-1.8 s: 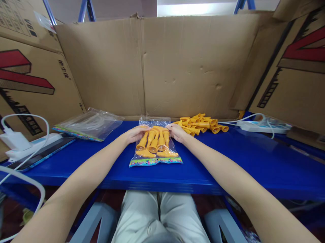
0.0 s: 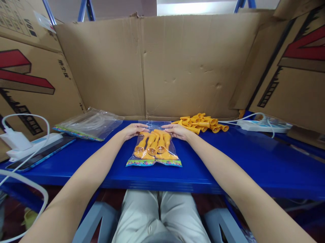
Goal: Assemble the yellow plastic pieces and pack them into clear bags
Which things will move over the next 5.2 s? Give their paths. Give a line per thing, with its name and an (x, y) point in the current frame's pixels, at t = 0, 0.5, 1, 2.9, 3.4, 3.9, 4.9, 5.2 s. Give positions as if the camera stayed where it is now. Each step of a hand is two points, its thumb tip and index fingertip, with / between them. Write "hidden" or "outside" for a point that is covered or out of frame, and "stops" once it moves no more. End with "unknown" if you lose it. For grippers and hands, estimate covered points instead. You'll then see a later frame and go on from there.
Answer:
clear bag of yellow plastic pieces: (154, 145) (156, 143) (154, 145) (252, 126) hidden hidden (238, 131) (238, 131)
left hand: (148, 130)/(148, 127) (139, 131)/(143, 133) (144, 127)/(147, 131) (139, 124)/(143, 120) (139, 125)/(143, 120) (140, 125)/(144, 120) (124, 130)/(122, 124) (120, 130)/(120, 127)
right hand: (165, 131)/(162, 127) (172, 131)/(169, 132) (163, 130)/(166, 130) (246, 127)/(258, 121) unknown

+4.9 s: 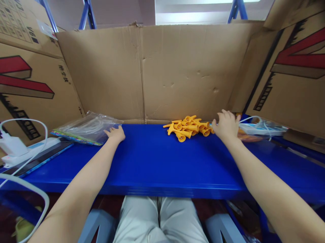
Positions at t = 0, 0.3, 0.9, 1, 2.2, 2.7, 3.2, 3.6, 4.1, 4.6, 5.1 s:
clear bag with colorful header: (89, 128) (89, 128) hidden hidden (144, 129) (143, 130) (140, 131) (138, 131) (141, 132) (137, 133) (135, 133)
yellow plastic horn piece: hidden hidden hidden hidden (178, 131) (176, 126) (174, 124) (168, 127) (167, 122) (165, 135) (164, 135)
right hand: (215, 120)/(216, 115) (191, 118)/(193, 120) (176, 134)/(178, 134) (176, 135)/(178, 134) (177, 138)/(177, 133) (178, 126)/(178, 127) (182, 121)/(178, 121) (173, 125)/(172, 125) (173, 123)/(171, 123) (168, 137)/(169, 136) (171, 139)/(170, 136)

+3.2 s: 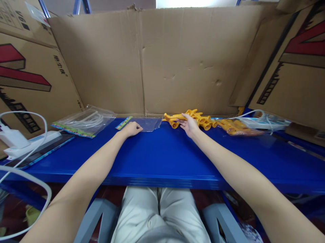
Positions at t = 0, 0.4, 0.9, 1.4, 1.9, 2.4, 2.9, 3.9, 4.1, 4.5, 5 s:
clear bag with colorful header: (140, 124) (138, 124) (141, 126) (137, 127) (135, 126) (144, 125) (144, 126) (149, 126) (152, 123) (157, 125) (157, 130)
yellow plastic horn piece: (175, 117) (168, 121) (167, 116) (165, 129) (164, 129) (163, 128) (157, 128) (154, 126) (154, 123) (156, 125) (154, 129)
left hand: (142, 129)/(142, 130) (145, 131)/(143, 127) (142, 134)/(144, 129) (141, 128)/(138, 132) (151, 133)/(147, 133) (156, 132)/(157, 132) (128, 125)/(124, 123) (135, 124)/(134, 123) (136, 122)/(137, 122) (144, 122)/(146, 123) (144, 130)/(144, 124)
right hand: (182, 115)/(178, 115) (174, 119)/(172, 119) (173, 117)/(172, 117) (168, 130)/(170, 129) (171, 132)/(170, 130) (167, 131)/(166, 129) (165, 131)/(164, 128) (159, 133)/(159, 125) (160, 130)/(160, 122) (167, 130)/(164, 125) (162, 134)/(161, 129)

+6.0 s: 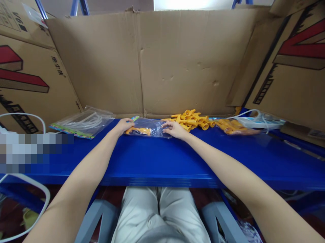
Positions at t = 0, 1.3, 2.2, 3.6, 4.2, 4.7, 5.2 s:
clear bag with colorful header: (147, 128) hidden (151, 132) (153, 133) (153, 134) (153, 132) (144, 129)
yellow plastic horn piece: (139, 130) hidden hidden (150, 128) (151, 128) (150, 127) (139, 125)
yellow plastic horn piece: hidden (167, 128) (157, 132) (143, 136) (145, 137) (145, 137) (135, 133)
right hand: (164, 130)/(160, 128) (172, 131)/(170, 129) (160, 137)/(157, 131) (158, 137)/(154, 136) (161, 135)/(158, 133) (165, 131)/(161, 133) (171, 129)/(169, 125)

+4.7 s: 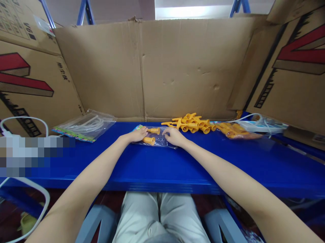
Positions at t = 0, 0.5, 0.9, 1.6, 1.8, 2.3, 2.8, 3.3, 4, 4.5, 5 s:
clear bag with colorful header: (153, 136) (145, 132) (145, 132) (144, 132) (144, 132) (147, 137) (147, 139) (149, 139) (149, 139) (151, 133) (151, 133)
yellow plastic horn piece: (151, 130) (140, 128) (140, 128) (140, 128) (140, 128) (144, 130) (145, 132) stops
yellow plastic horn piece: (146, 140) (136, 136) (136, 136) (136, 136) (136, 136) (135, 140) (135, 141) (136, 142) (138, 142) (142, 140) (142, 139)
yellow plastic horn piece: hidden (172, 128) (170, 132) (167, 132) (168, 135) (165, 133) (164, 133) (163, 133) (162, 133) (157, 129) (153, 128)
left hand: (147, 133)/(148, 130) (136, 131)/(136, 127) (137, 131)/(136, 127) (138, 130)/(137, 127) (138, 131)/(137, 127) (140, 128)/(141, 129) (142, 128)/(142, 132) (143, 128)/(144, 133) (142, 126)/(143, 128) (142, 123)/(143, 124) (143, 123)/(145, 124)
right hand: (166, 135)/(161, 136) (172, 132)/(170, 128) (173, 132)/(166, 130) (165, 135)/(161, 127) (170, 131)/(168, 128) (169, 136)/(169, 136) (168, 135)/(169, 134) (167, 135)/(169, 134) (166, 134)/(168, 133) (164, 131)/(167, 129) (161, 129)/(164, 127)

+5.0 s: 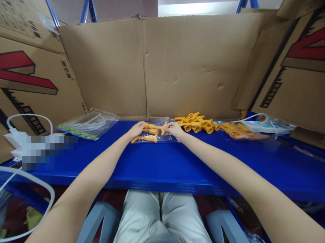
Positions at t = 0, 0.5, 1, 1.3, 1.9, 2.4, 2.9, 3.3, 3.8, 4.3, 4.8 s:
yellow plastic horn piece: hidden hidden hidden (181, 120) (181, 113) (169, 128) (164, 130) (158, 131) (154, 131) (151, 133) (149, 134)
left hand: (145, 122)/(147, 123) (144, 121)/(147, 124) (150, 128)/(148, 125) (149, 128)/(147, 124) (144, 125)/(144, 122) (143, 122)/(144, 121) (145, 120)/(150, 123) stops
right hand: (164, 128)/(167, 126) (164, 131)/(165, 128) (164, 132)/(162, 129) (179, 122)/(176, 121) (183, 116)/(182, 113) (174, 121)/(175, 119) (168, 127)/(167, 126) (163, 131)/(167, 128) (162, 130)/(164, 131) (159, 136)/(156, 135) (154, 138)/(155, 141)

